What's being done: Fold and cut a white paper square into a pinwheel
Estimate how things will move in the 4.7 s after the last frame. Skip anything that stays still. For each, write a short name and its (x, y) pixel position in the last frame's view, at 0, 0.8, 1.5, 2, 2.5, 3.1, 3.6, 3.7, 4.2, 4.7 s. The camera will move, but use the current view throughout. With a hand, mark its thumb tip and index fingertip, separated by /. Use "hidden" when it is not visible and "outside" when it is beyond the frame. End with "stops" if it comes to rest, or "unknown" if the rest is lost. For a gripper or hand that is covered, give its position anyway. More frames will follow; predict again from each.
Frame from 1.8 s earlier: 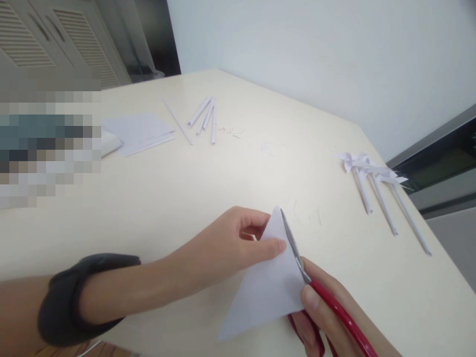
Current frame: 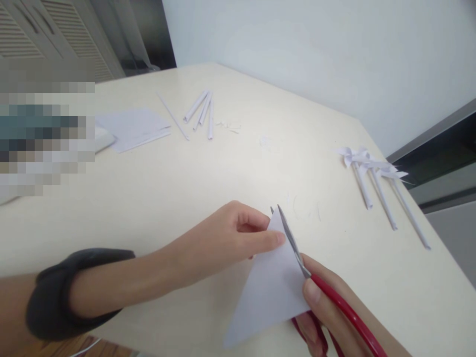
white paper square: (271, 287) (279, 298) (277, 300) (283, 307) (284, 308) (284, 309) (281, 307) stops
left hand: (286, 235)/(282, 264) (285, 236)/(261, 262) (286, 236)/(263, 261) (287, 245)/(263, 268) (287, 246)/(264, 270) (286, 247)/(263, 271) (288, 247)/(269, 272) (285, 242)/(272, 267) (276, 235)/(267, 266) (276, 235)/(263, 265)
right hand: (305, 283)/(302, 306) (302, 284)/(311, 317) unknown

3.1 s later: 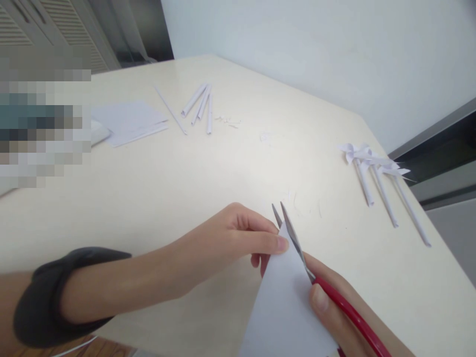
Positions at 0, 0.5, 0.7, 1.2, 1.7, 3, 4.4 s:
white paper square: (286, 309) (283, 307) (282, 303) (280, 304) (280, 304) (292, 283) (326, 267)
red-handled scissors: (316, 281) (317, 281) (318, 282) (314, 283) (312, 283) (348, 246) (400, 238)
left hand: (288, 246)/(265, 270) (290, 245)/(271, 271) (287, 240)/(274, 266) (277, 233)/(268, 265) (277, 233)/(264, 263) (305, 281)/(309, 253) outside/(333, 290)
right hand: (309, 327)/(309, 310) (300, 295)/(318, 305) (314, 314)/(318, 303) (327, 350)/(312, 311) (317, 337)/(305, 312) (317, 267)/(337, 258) (357, 253)/(365, 245)

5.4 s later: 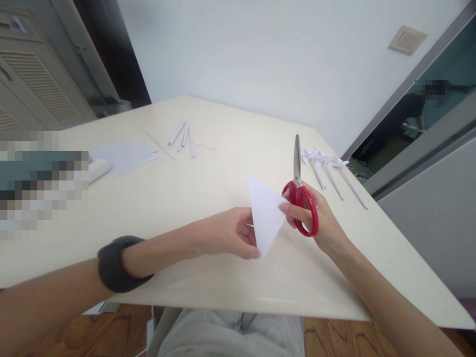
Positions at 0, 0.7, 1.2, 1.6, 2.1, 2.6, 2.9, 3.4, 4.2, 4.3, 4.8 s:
white paper square: (266, 212) (216, 167) (203, 180) (209, 181) (211, 183) (210, 183) (210, 183) (210, 183) (215, 188) (217, 188) (224, 177)
red-handled scissors: (298, 190) (293, 202) (277, 218) (276, 221) (275, 225) (274, 228) (275, 229) (272, 225) (276, 232) (276, 231) (275, 227)
left hand: (264, 258)/(279, 231) (254, 198)/(252, 198) (251, 190)/(248, 212) (249, 202)/(255, 215) (251, 206)/(254, 221) (251, 207)/(256, 219) (252, 206)/(257, 219) (252, 204)/(259, 218) (258, 211)/(262, 229) (259, 211)/(263, 229) (262, 207)/(266, 216)
right hand: (281, 204)/(289, 202) (291, 203)/(290, 214) (280, 216)/(271, 241) unknown

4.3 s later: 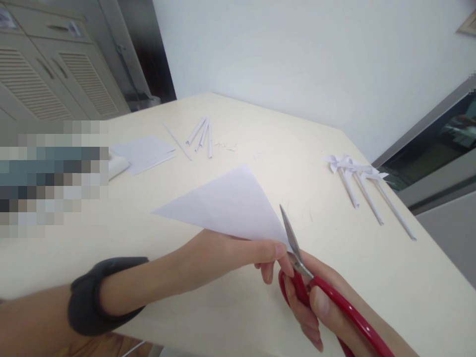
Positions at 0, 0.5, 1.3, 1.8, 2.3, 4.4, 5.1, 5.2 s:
white paper square: (234, 208) (244, 195) (238, 201) (237, 199) (240, 203) (244, 213) (249, 222) (249, 222)
left hand: (288, 249)/(292, 276) (293, 246)/(299, 259) (280, 235)/(266, 261) (279, 235)/(264, 261) (280, 238)/(265, 264) (277, 227)/(259, 258) (283, 232)/(262, 267) (283, 233)/(262, 267)
right hand: (310, 292)/(287, 296) (310, 285)/(301, 294) (306, 278)/(304, 311) (308, 282)/(307, 320) (316, 291)/(305, 313) unknown

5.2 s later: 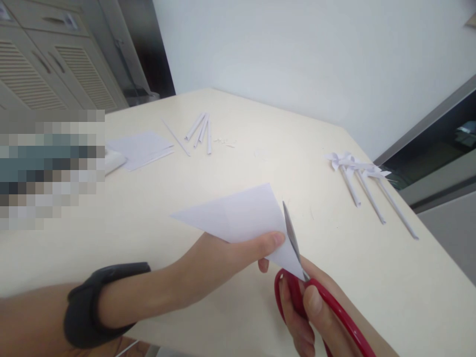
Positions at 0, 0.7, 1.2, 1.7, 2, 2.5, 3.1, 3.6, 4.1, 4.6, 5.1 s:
white paper square: (250, 220) (256, 231) (256, 231) (256, 231) (260, 238) (275, 253) (280, 265) (305, 245) (295, 229) stops
red-handled scissors: (305, 279) (305, 278) (304, 279) (304, 278) (305, 273) (305, 228) (310, 253) (332, 280) stops
left hand: (285, 232)/(263, 268) (289, 244)/(273, 275) (288, 245)/(277, 273) (290, 244)/(278, 277) (290, 254)/(282, 281) (296, 300)/(322, 303) (299, 243)/(303, 324) (303, 253)/(301, 224) (284, 212)/(274, 240) (275, 207)/(270, 236) (290, 231)/(291, 228)
right hand: (316, 321)/(295, 313) (302, 274)/(276, 297) (302, 302)/(263, 291) (297, 276)/(265, 293) (296, 269)/(279, 300) (311, 240)/(310, 241) (313, 232)/(299, 245) (314, 233)/(324, 251) (318, 242)/(314, 241) (318, 244)/(309, 241) (315, 243)/(303, 237)

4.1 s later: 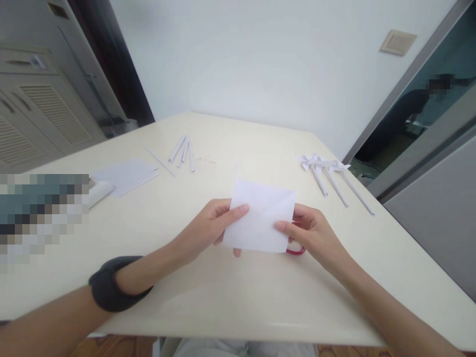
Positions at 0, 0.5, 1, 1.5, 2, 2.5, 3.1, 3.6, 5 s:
white paper square: (260, 217) (259, 218) (259, 220) (257, 227) (262, 238) (266, 234) (268, 227) (265, 226) (266, 243)
left hand: (250, 206)/(246, 229) (242, 203)/(241, 225) (254, 218)/(259, 218) (261, 231)/(263, 222) (264, 236)/(266, 228) (261, 228)/(268, 217) (259, 224)/(267, 217) (261, 227)/(265, 221) (268, 241)/(269, 231)
right hand: (275, 222)/(276, 224) (275, 223)/(272, 225) (274, 224)/(268, 223) (274, 222)/(273, 221) (272, 224)/(280, 226) (280, 217)/(282, 217) (284, 213)/(288, 214) (273, 230)/(282, 194) (280, 214)/(284, 228)

